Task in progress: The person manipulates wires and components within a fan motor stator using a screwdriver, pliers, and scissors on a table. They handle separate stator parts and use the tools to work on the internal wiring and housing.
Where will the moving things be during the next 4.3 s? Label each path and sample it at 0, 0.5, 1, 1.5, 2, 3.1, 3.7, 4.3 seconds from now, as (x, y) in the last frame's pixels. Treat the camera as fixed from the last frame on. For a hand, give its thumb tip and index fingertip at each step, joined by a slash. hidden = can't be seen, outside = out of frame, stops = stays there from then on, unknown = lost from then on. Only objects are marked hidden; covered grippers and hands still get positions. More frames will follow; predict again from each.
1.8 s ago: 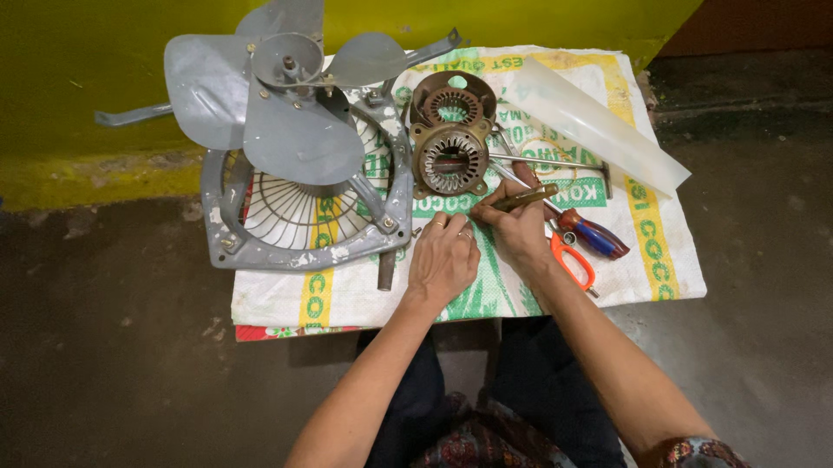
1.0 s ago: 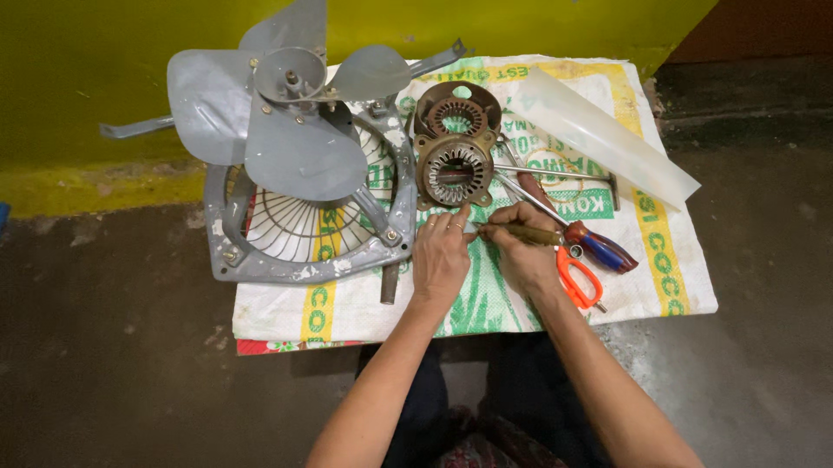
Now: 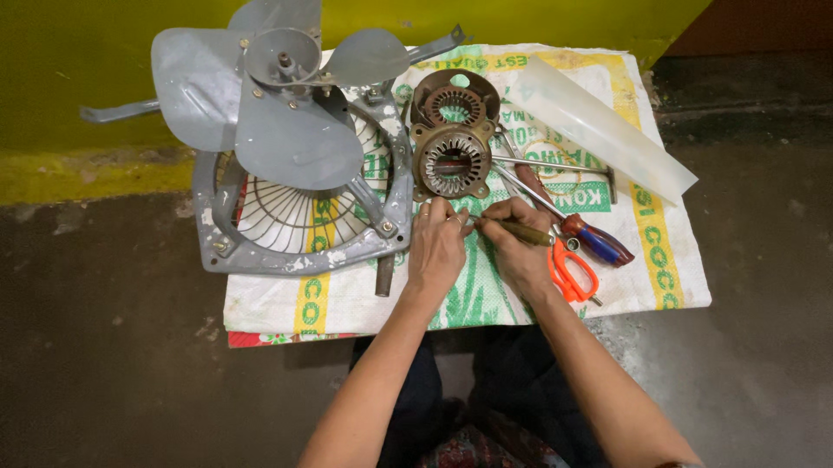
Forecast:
small knife with olive-brown handle: (513, 227) (510, 236) (507, 240) (504, 244) (503, 246) (510, 208) (501, 196) (501, 196)
right hand: (483, 223)/(486, 221) (482, 227)/(486, 226) (481, 229)/(487, 228) (480, 231)/(487, 229) (479, 234)/(484, 231) (502, 210)/(530, 205) (480, 227)/(478, 220) (479, 217)/(481, 196)

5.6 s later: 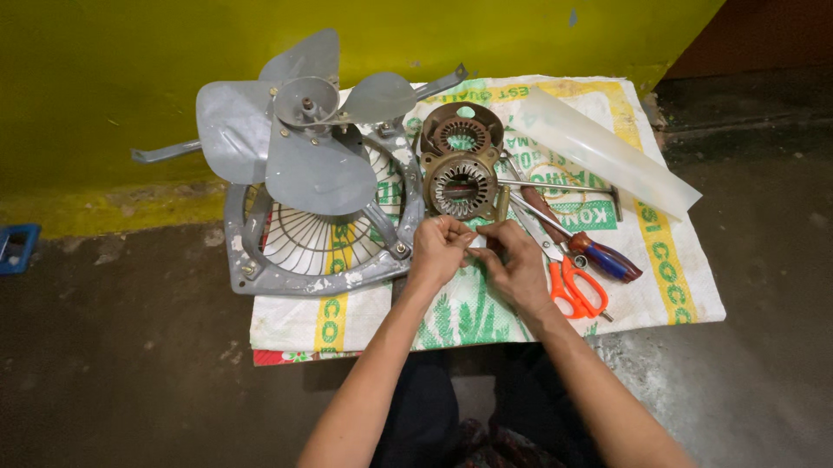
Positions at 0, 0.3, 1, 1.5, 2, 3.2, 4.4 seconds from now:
left hand: (473, 232)/(472, 236) (471, 234)/(469, 237) (471, 244)/(472, 236) (475, 236)/(475, 236) (472, 228)/(471, 231) (436, 191)/(453, 184) (432, 188)/(451, 187)
right hand: (478, 250)/(481, 229) (479, 249)/(481, 234) (486, 245)/(484, 240) (481, 244)/(481, 243) (473, 243)/(477, 233) (482, 211)/(481, 206) (471, 213)/(476, 211)

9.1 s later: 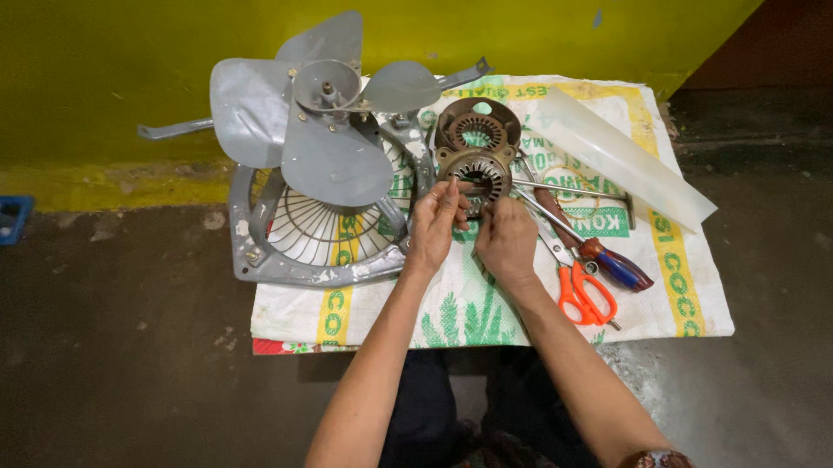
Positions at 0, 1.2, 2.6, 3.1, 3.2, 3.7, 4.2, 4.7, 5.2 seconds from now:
motor stator with white slot liners: (476, 182) (481, 188) (477, 199) stops
left hand: (452, 186)/(471, 190) (495, 147)/(481, 132) (505, 166)/(481, 183) (507, 166)/(485, 184) (507, 165)/(479, 186) (504, 163)/(484, 178) (504, 163)/(482, 179) (504, 162)/(487, 176) (503, 161)/(488, 173)
right hand: (488, 212)/(493, 212) (487, 216)/(500, 208) (492, 227)/(496, 228) (493, 225)/(497, 227) (497, 227)/(499, 226) (493, 224)/(497, 225) stops

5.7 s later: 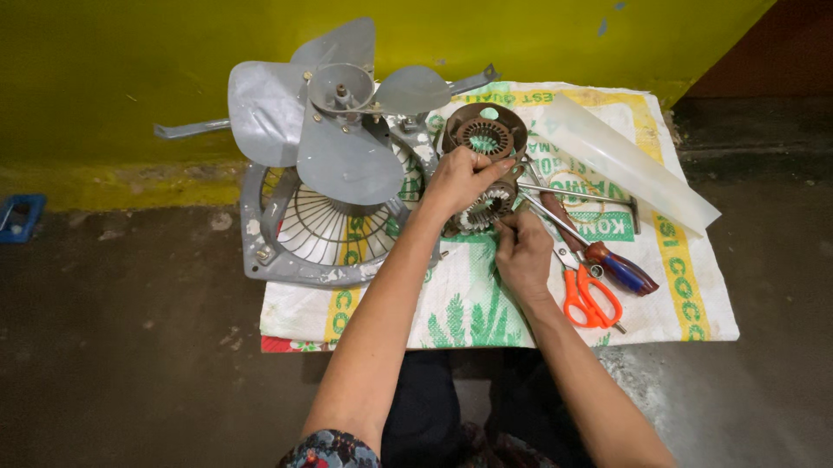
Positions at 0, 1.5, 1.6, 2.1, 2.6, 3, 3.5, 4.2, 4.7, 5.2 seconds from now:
left hand: (510, 165)/(494, 179) (511, 169)/(509, 174) (511, 169)/(505, 178) (509, 167)/(492, 185) (509, 167)/(483, 189) (507, 167)/(489, 184) (506, 168)/(498, 176) (507, 167)/(486, 186) (510, 167)/(489, 186) (492, 165)/(472, 180)
right hand: (502, 225)/(505, 226) (500, 220)/(510, 221) (500, 220)/(511, 222) (498, 227)/(509, 221) (499, 218)/(506, 222) (503, 218)/(509, 223) (496, 222)/(504, 227) (494, 232)/(496, 224) (493, 233)/(495, 226) (513, 216)/(516, 213)

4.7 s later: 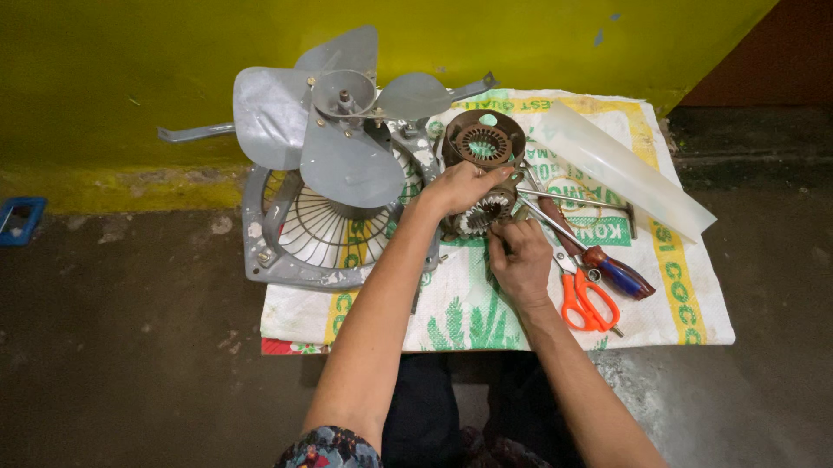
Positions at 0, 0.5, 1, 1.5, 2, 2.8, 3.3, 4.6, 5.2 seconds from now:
motor stator with white slot liners: (482, 207) (483, 203) (493, 194) (495, 194) (491, 191) (498, 197) stops
left hand: (510, 171)/(488, 191) (491, 170)/(472, 184) (529, 168)/(508, 173) (522, 165)/(502, 176) (520, 164)/(505, 177) (518, 173)/(514, 176) (515, 172)/(515, 176) (517, 174)/(522, 173) (510, 171)/(512, 175)
right hand: (493, 236)/(495, 229) (513, 220)/(515, 216) (514, 223)/(512, 217) (509, 222)/(515, 216) (504, 229)/(507, 222) (498, 226)/(502, 159) stops

